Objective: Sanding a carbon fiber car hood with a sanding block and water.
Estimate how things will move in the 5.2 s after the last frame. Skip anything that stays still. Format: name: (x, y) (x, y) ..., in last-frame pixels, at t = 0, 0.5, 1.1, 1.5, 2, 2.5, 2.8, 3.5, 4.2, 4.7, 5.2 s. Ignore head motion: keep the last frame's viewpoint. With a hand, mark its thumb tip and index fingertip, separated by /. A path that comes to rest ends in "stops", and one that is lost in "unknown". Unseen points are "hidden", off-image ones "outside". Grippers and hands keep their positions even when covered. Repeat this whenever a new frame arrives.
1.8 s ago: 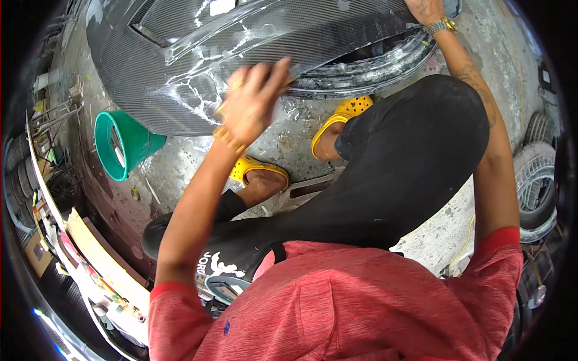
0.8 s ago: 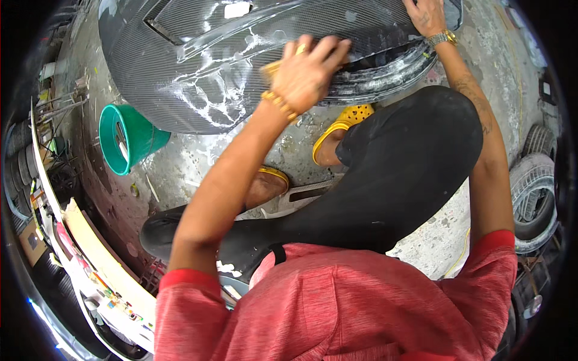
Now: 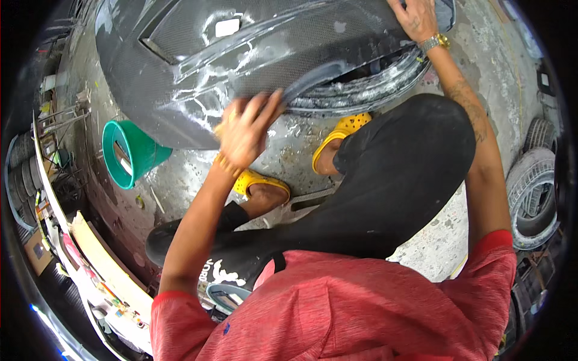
wooden sanding block: (246, 119) (268, 93) (281, 80) (298, 65) (273, 82) (246, 115) (290, 70) (248, 112) (278, 97) (272, 113) (150, 144)
worn black sandpaper: hidden hidden hidden (342, 65) (339, 62) (335, 60) (333, 58) hidden hidden hidden (138, 137)
left hand: (275, 113)/(289, 86) (292, 98)/(306, 73) (298, 92)/(314, 66) (313, 79)/(341, 57) (291, 87)/(309, 63) (273, 103)/(282, 78) (304, 84)/(321, 58) (280, 100)/(297, 77) (293, 97)/(295, 64) (271, 99)/(255, 74) (132, 137)/(138, 133)

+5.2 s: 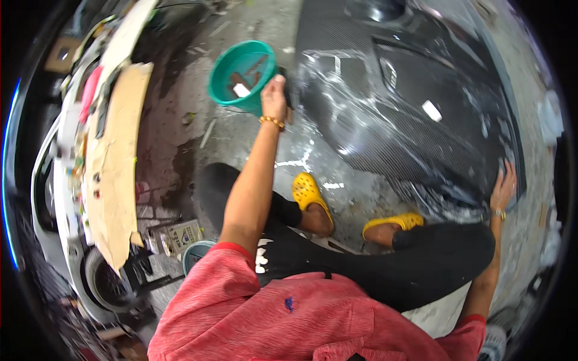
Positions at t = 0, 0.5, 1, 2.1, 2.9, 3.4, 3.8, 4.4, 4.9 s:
wooden sanding block: (285, 97) (277, 115) (267, 109) (150, 79) (115, 91) (121, 91) (131, 35) (304, 127) (247, 105)
worn black sandpaper: (284, 83) (269, 98) (257, 98) hidden hidden hidden hidden hidden hidden
dark gray sandpaper sheet: hidden hidden hidden hidden (114, 78) (120, 75) (168, 80) (371, 144) (384, 141)
left hand: (282, 78)/(285, 79) (262, 93)/(274, 92) (251, 99)/(256, 92) (152, 70)/(157, 74) (116, 90)/(116, 84) (116, 86)/(114, 76) (140, 43)/(142, 22) (313, 116)/(329, 103) (250, 98)/(249, 89)
right hand: (503, 170)/(509, 159) (513, 126)/(513, 116) (479, 146)/(481, 153) (491, 169)/(492, 179) (515, 210)/(514, 219) (515, 207)/(516, 213) (490, 146)/(492, 142) (388, 158)/(385, 157) (401, 153)/(398, 150)

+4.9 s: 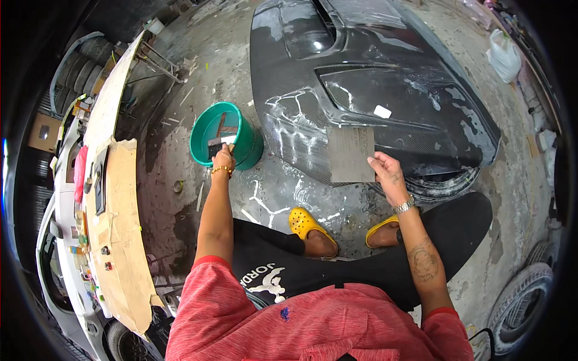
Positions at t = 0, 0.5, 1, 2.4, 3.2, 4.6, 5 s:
wooden sanding block: (228, 162) (236, 174) (246, 170) (266, 186) (301, 186) (320, 194) (321, 195)
dark gray sandpaper sheet: (351, 154) (335, 163) hidden (293, 186) (323, 176) (334, 176) (335, 177)
green plastic bucket: (224, 137) (228, 150) (237, 171) (233, 173) (245, 171) stops
left hand: (229, 155)/(226, 147) (238, 171)/(236, 165) (253, 182)/(253, 177) (270, 167)/(267, 163) (309, 169)/(305, 166) (331, 180)/(326, 169) (335, 181)/(330, 171)
right hand: (369, 158)/(366, 157) (352, 163)/(352, 161) (335, 201)/(327, 195) (306, 183)/(297, 182) (338, 168)/(337, 168) (339, 171)/(341, 166) (345, 160)/(340, 160)

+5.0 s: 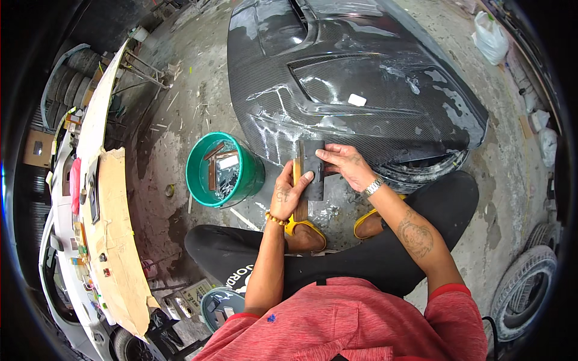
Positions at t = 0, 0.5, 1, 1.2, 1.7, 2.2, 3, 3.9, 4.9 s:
dark gray sandpaper sheet: (312, 170) (310, 173) (310, 174) (310, 174) (311, 178) (309, 176) (306, 173) (302, 168) (299, 165)
left hand: (311, 174)/(307, 163) (306, 174)/(307, 166) (305, 175)/(308, 167) (304, 175)/(307, 167) (305, 178)/(308, 171) (303, 176)/(306, 167) (299, 173)/(302, 165) (295, 169)/(299, 162) (294, 165)/(295, 159)
right hand: (319, 151)/(316, 152) (316, 156)/(314, 157) (315, 158)/(315, 157) (316, 156)/(316, 157) (321, 151)/(319, 153) (317, 155)/(318, 160) (317, 162)/(318, 163) (314, 169)/(315, 170) (312, 173)/(312, 174)

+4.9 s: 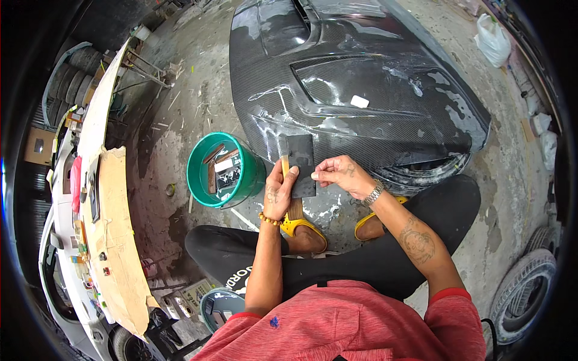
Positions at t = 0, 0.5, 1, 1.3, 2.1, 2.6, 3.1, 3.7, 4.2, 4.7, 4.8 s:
wooden sanding block: (290, 187) (288, 186) (288, 186) (288, 186) (287, 188) (293, 178) (296, 186) (299, 191) (313, 181) (307, 171) (310, 171)
dark gray sandpaper sheet: (301, 166) (299, 164) (297, 164) (297, 165) (303, 155) (305, 161) (307, 168) (310, 174) (323, 160) (321, 164) (322, 164)
left hand: (296, 167)/(296, 161) (293, 166)/(294, 161) (292, 165)/(294, 162) (291, 165)/(293, 161) (279, 171)/(288, 170) (298, 166)/(297, 162) (306, 177)/(306, 166) (309, 182)/(310, 170) (317, 184)/(315, 164) (314, 174)/(306, 155) (317, 174)/(309, 154)
right hand: (313, 175)/(314, 175) (313, 177)/(315, 177) (312, 179)/(314, 179) (311, 182)/(314, 182) (315, 173)/(316, 174) (315, 178)/(318, 178) (316, 167)/(318, 166) (320, 162)/(321, 161) (328, 150)/(322, 154) stops

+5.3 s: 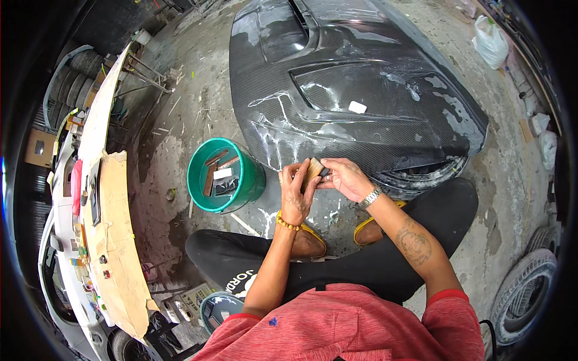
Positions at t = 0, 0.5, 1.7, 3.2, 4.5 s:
left hand: (316, 179)/(309, 160) (316, 180)/(309, 161) (308, 183)/(303, 165) (309, 184)/(304, 165) (302, 192)/(290, 171)
right hand: (324, 160)/(315, 164) (322, 162)/(312, 166) (320, 175)/(311, 150) (326, 157)/(315, 162) (328, 155)/(320, 155)

